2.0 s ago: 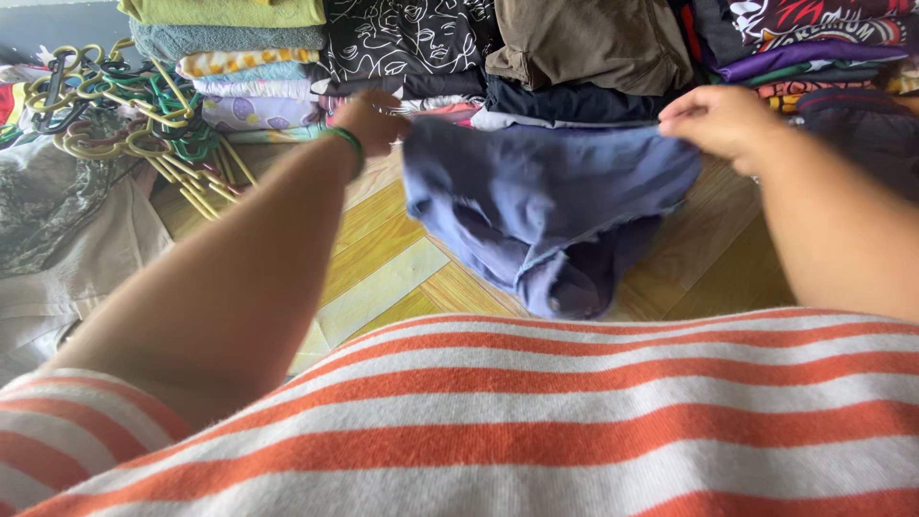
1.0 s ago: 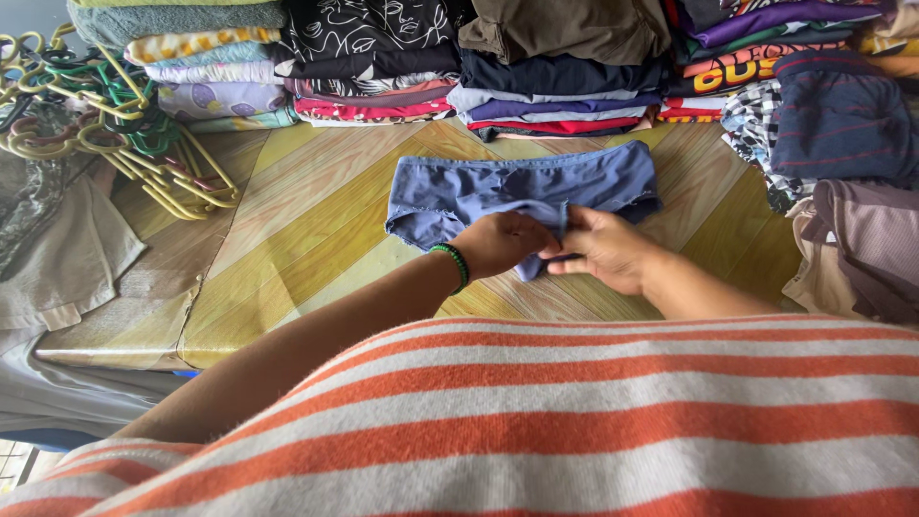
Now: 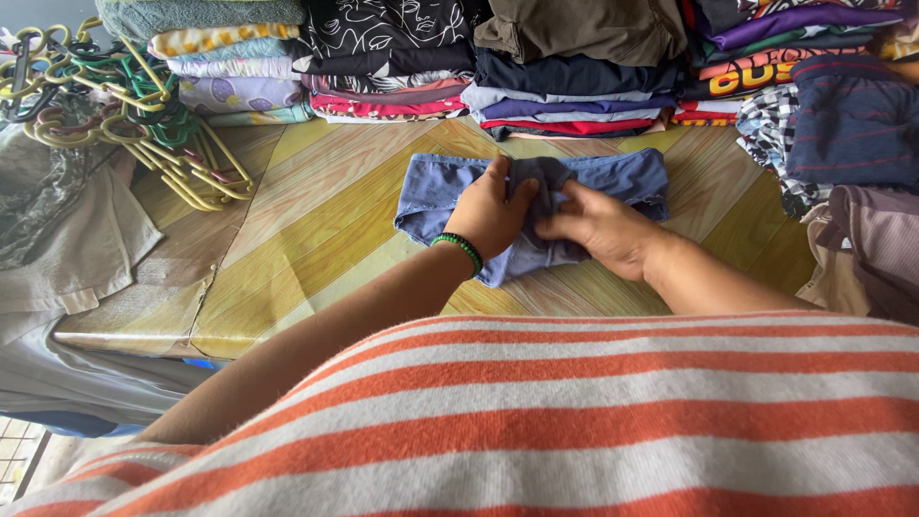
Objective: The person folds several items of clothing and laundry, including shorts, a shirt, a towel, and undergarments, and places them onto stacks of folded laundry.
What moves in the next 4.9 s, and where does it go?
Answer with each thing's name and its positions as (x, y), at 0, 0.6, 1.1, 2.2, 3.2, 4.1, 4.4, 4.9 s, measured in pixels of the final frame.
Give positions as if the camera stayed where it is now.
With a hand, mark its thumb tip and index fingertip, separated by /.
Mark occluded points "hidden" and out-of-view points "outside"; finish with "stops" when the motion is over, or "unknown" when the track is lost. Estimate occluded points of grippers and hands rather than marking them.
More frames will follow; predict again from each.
blue underwear: (531, 205) (528, 205) (527, 231) (520, 212) (562, 258) (575, 181) (595, 191) (795, 117)
left hand: (539, 188)/(516, 174) (535, 238)/(533, 224) (526, 248)/(519, 245) (408, 152)/(406, 159) (546, 305)/(568, 205) (548, 170)/(519, 161) (573, 153)/(594, 167) (808, 114)/(786, 90)
right hand: (554, 216)/(547, 192) (567, 262)/(551, 239) (602, 244)/(589, 241) (643, 159)/(659, 137) (582, 246)/(608, 220) (610, 175)/(573, 167) (631, 171)/(599, 163) (843, 119)/(864, 64)

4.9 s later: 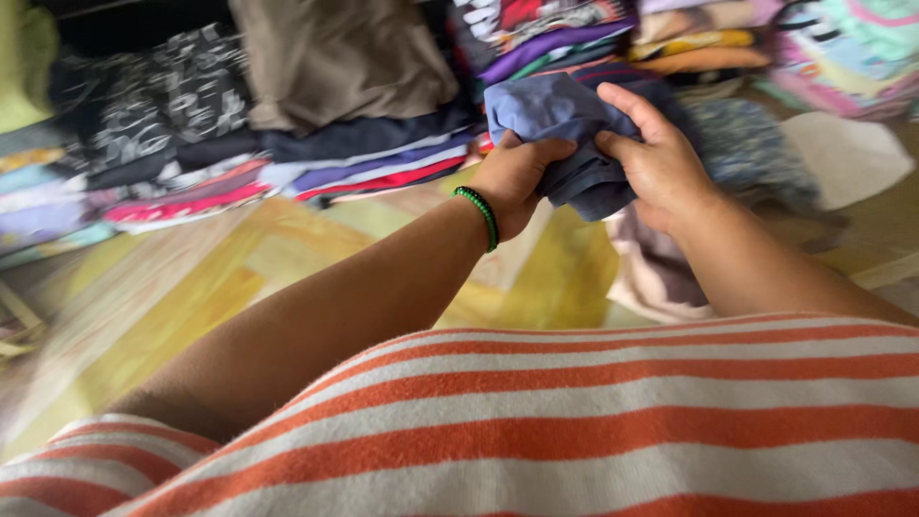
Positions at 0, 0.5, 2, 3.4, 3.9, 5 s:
blue underwear: (567, 141) (746, 131) hidden hidden hidden hidden
left hand: (569, 138)/(557, 118) (722, 130)/(715, 99) (18, 343)/(24, 334) outside outside outside
right hand: (600, 136)/(603, 87) (768, 130)/(763, 106) (22, 351)/outside outside outside outside

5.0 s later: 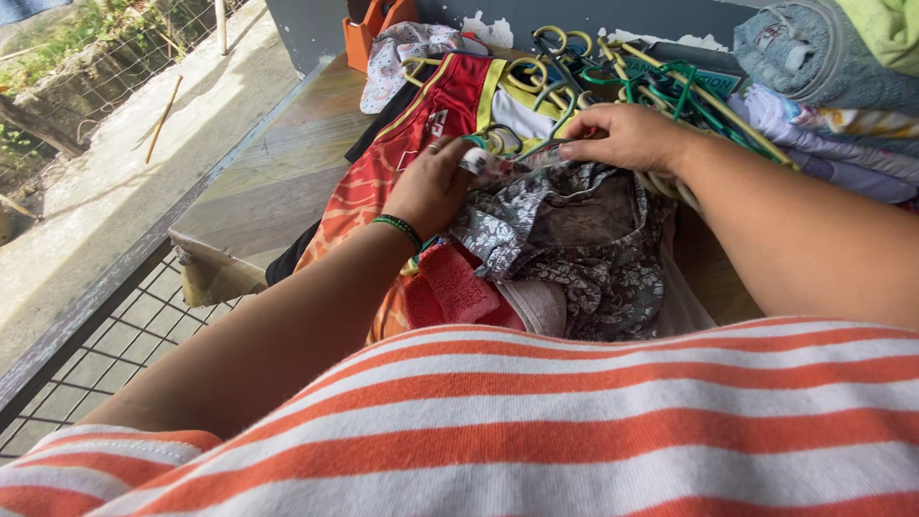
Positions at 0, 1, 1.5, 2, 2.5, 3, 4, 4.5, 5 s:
dark gray floral underwear: (574, 241) (574, 241) (574, 241) (574, 241) (574, 241) (574, 241) (629, 260) (598, 248) (623, 227)
pink and white floral underwear: (495, 164) (565, 157) (576, 191) (572, 208) (525, 202) (546, 140) (542, 182) (510, 216) (538, 232)
thin green plastic hanger: (553, 146) (624, 58) (635, 40) (690, 101) (682, 123) hidden hidden hidden hidden
black plastic hanger: hidden hidden hidden hidden (543, 99) (580, 25) (721, 89) (716, 167) (676, 157)
pale gray small towel: (534, 306) (534, 306) (534, 306) (534, 306) (534, 306) (534, 306) (659, 187) (623, 231) (612, 186)
left hand: (470, 167)/(473, 147) (458, 160)/(470, 141) (525, 224)/(556, 202) (557, 207)/(563, 221) (468, 134)/(472, 128) (498, 103)/(454, 69) (520, 116)/(542, 120) (569, 124)/(546, 107) (577, 93)/(583, 109)
right hand: (565, 153)/(563, 142) (656, 84)/(655, 86) (662, 47)/(668, 45) (646, 115)/(640, 72) (545, 140)/(586, 60) (589, 3)/(591, 21) (756, 78)/(732, 91) (724, 102)/(703, 114) (674, 95)/(671, 113)

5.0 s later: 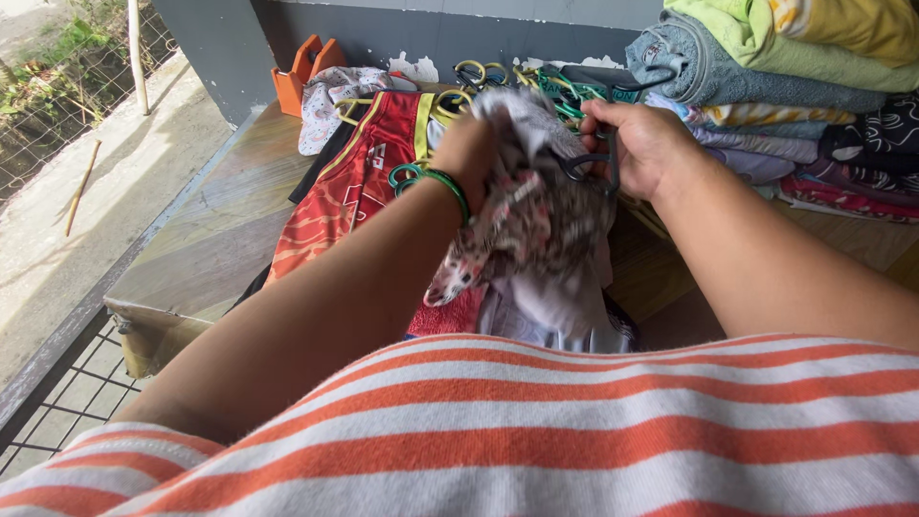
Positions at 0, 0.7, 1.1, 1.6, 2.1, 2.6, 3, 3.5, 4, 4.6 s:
dark gray floral underwear: (560, 223) (552, 233) (531, 259) (792, 291) (818, 340) (876, 337) (797, 397) (770, 400) (736, 398) outside
pink and white floral underwear: (488, 237) (439, 257) (489, 241) (877, 215) (863, 285) (891, 328) (782, 368) (733, 366) (704, 369) outside
black plastic hanger: (603, 158) (637, 40) hidden hidden hidden hidden hidden hidden hidden hidden
pale gray small towel: (546, 187) (533, 162) (551, 175) (802, 183) (799, 273) (784, 302) (712, 330) (680, 318) (671, 304) outside
left hand: (506, 108)/(515, 122) (485, 186)/(466, 144) (493, 215)/(492, 176) (842, 203)/(817, 148) (706, 264)/(697, 247) (649, 260)/(658, 269) (623, 238)/(621, 255) (598, 246)/(596, 254) (561, 217)/(558, 222) outside
right hand: (592, 104)/(592, 120) (651, 53)/(649, 31) (534, 279)/(526, 179) (811, 248)/(831, 180) (859, 285)/(826, 269) (884, 296)/(829, 284) (780, 387)/(755, 338) (720, 358)/(700, 329) (698, 366)/(682, 334) outside

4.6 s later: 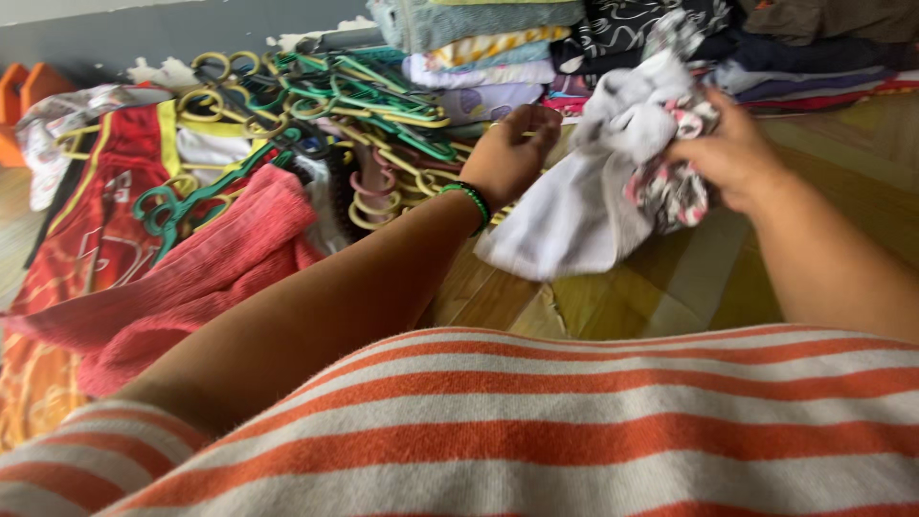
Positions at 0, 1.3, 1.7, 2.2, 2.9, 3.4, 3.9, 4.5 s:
coral pink towel: (194, 287) (230, 298) (155, 291) (149, 157) outside outside outside (61, 314)
wide green hanger with handwriting: (194, 198) (219, 221) (128, 160) (397, 88) (336, 99) (336, 99) hidden hidden
yellow plastic hanger: hidden hidden hidden (289, 237) (239, 227) (227, 171) (284, 104) (227, 137)
white and dark green reversible jersey: (327, 208) (327, 208) (327, 208) (327, 208) (275, 299) (255, 285) (254, 298) (271, 293)
left hand: (551, 118)/(554, 123) (233, 292)/(242, 273) (164, 229)/(163, 210) (41, 209)/(50, 196) (171, 232)/(164, 234) (70, 237)/(73, 238) (150, 230)/(152, 229) (188, 204)/(215, 218)
right hand: (660, 154)/(660, 107) (270, 215)/(240, 173) (189, 161)/(157, 97) (381, 39)/(387, 14) (269, 223)/(259, 208) (279, 165)/(279, 156) (283, 98)/(292, 102) (204, 138)/(213, 148)

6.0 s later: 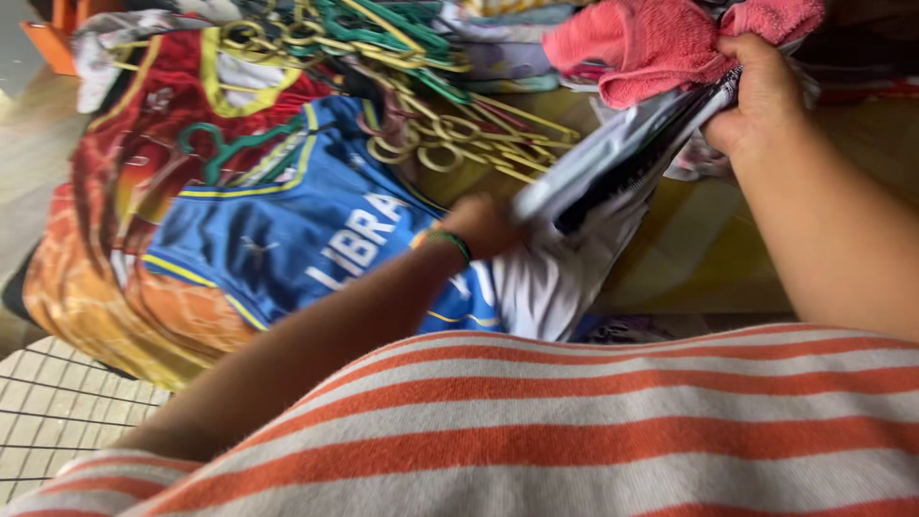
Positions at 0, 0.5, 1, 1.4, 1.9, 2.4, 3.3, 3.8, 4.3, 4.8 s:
coral pink towel: (661, 46) (819, 64) outside outside outside outside outside outside outside hidden
white and dark green reversible jersey: (596, 215) (645, 203) (815, 90) (801, 124) (853, 160) (833, 159) (848, 172) (831, 107) (836, 171) (818, 118)
left hand: (535, 228)/(510, 219) (725, 97)/(696, 116) (721, 149)/(715, 98) (776, 17)/(783, 27) outside/(870, 33) (846, 106)/(793, 108) outside/(913, 87) (719, 11)/outside (892, 86)/(872, 75) (831, 43)/outside
right hand: (731, 30)/(718, 19) (748, 186)/(771, 98) outside outside outside outside outside outside outside outside

